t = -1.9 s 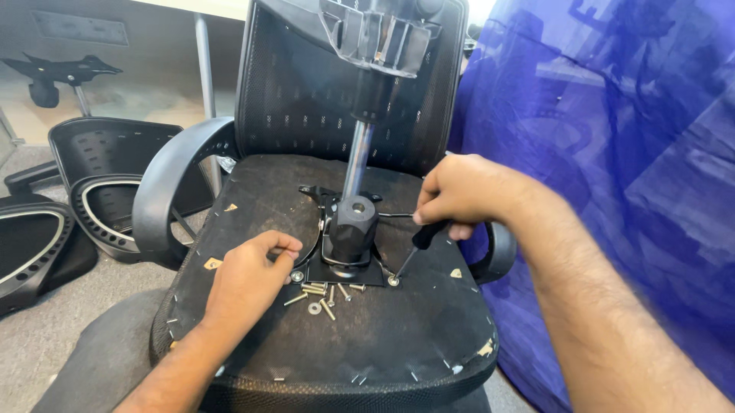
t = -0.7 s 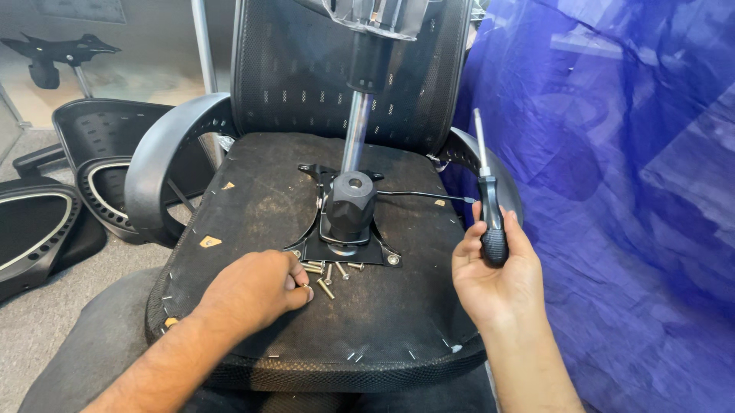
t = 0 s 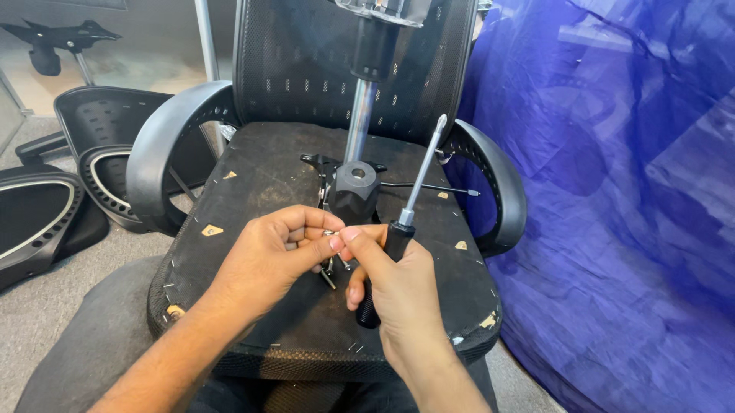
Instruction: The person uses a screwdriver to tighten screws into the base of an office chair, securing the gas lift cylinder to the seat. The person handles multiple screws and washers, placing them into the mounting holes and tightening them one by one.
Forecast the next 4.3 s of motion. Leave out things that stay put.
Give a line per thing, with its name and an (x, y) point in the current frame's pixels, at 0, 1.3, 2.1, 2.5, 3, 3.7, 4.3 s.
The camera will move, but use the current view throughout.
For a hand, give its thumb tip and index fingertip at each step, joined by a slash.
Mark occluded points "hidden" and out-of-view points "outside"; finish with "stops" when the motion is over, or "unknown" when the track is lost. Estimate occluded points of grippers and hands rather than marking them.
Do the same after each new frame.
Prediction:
black-handled screwdriver: (404, 224) (398, 210) (389, 234) (394, 221) (403, 203) (442, 191) (401, 151)
silver screw: hidden (347, 212) hidden hidden (340, 211) (282, 190) (296, 146)
flat metal washer: (330, 234) (347, 211) hidden hidden (339, 209) (279, 183) (295, 138)
left hand: (337, 237)/(341, 231) (340, 216)/(334, 212) (345, 229)/(343, 208) (331, 207)/(334, 195) (334, 216)/(341, 194) (283, 187)/(275, 165) (297, 144)/(286, 120)
right hand: (350, 231)/(342, 244) (350, 221)/(352, 212) (340, 231)/(330, 230) (336, 223)/(327, 216) (350, 205)/(342, 213) (440, 188)/(424, 191) (410, 169)/(420, 150)

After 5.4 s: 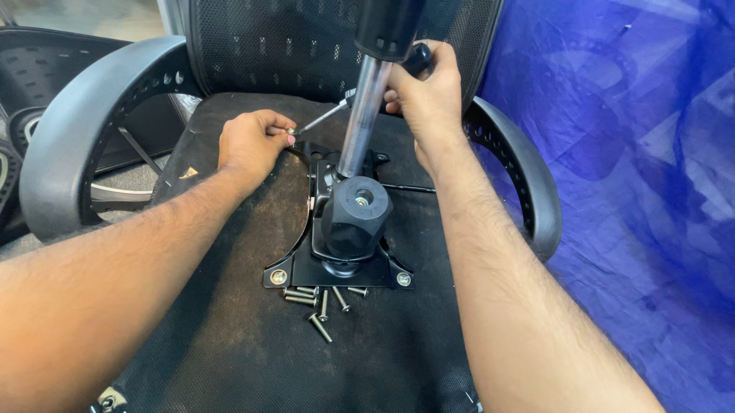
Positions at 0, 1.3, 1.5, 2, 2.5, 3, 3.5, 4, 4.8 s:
black-handled screwdriver: (356, 98) (334, 80) (332, 80) (321, 79) (311, 72) (309, 69) (314, 73) (335, 74) (349, 115)
silver screw: (292, 134) (292, 133) (293, 131) (292, 132) (292, 132) (293, 131) (301, 135) (284, 124) (263, 111)
flat metal washer: (292, 132) (292, 132) (293, 130) (292, 131) (292, 130) (292, 129) (301, 134) (284, 123) (272, 127)
left hand: (290, 139)/(291, 129) (290, 139)/(294, 129) (290, 139)/(294, 130) (289, 138)/(294, 129) (289, 136)/(293, 124) (287, 132)/(295, 119) (292, 137)/(296, 128) (276, 118)/(281, 104) (257, 115)/(265, 96)
right hand: (385, 62)/(409, 52) (351, 42)/(377, 26) (345, 41)/(363, 36) (337, 41)/(333, 40) (326, 25)/(317, 19) (314, 17)/(315, 6) (310, 23)/(318, 14) (366, 37)/(388, 18) (398, 105)/(414, 106)

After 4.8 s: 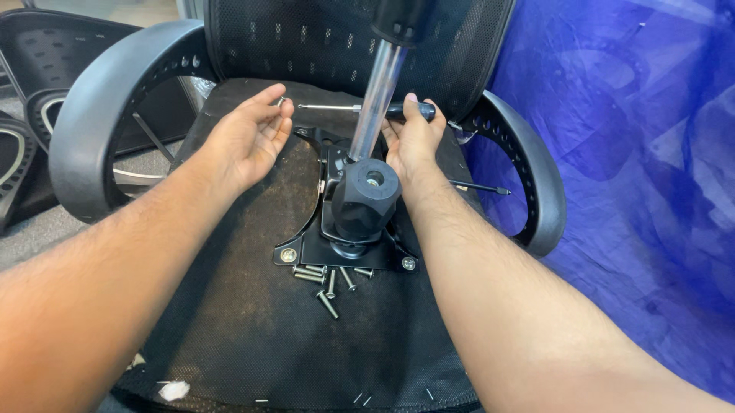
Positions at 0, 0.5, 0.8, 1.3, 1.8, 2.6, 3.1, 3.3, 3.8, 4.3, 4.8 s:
black-handled screwdriver: (363, 109) (360, 115) (361, 119) (360, 118) (365, 120) (367, 103) (349, 57) (338, 56) (331, 57) (317, 55) (316, 53)
silver screw: (280, 102) (281, 121) (288, 125) (282, 126) (302, 114) (305, 119) (305, 119) (306, 118) (305, 119) stops
flat metal washer: (289, 117) (281, 120) (288, 124) (296, 118) (302, 113) (306, 118) (305, 118) (306, 117) (304, 118) (303, 118) (299, 115)
left hand: (275, 106)/(282, 87) (275, 110)/(278, 103) (277, 114)/(280, 106) (272, 115)/(278, 105) (298, 112)/(300, 105) (303, 121)/(303, 112) (304, 120)/(304, 110) (304, 119)/(304, 111) (303, 120)/(305, 111) (299, 114)/(304, 109) (298, 121)/(299, 113)
right hand: (411, 99)/(426, 101) (407, 100)/(421, 101) (405, 101)/(420, 101) (405, 101)/(420, 101) (407, 104)/(426, 103) (406, 81)/(431, 72) (383, 21)/(402, 4) (360, 10)/(368, 27) (346, 7)/(353, 18) outside/(331, 9) outside/(331, 11)

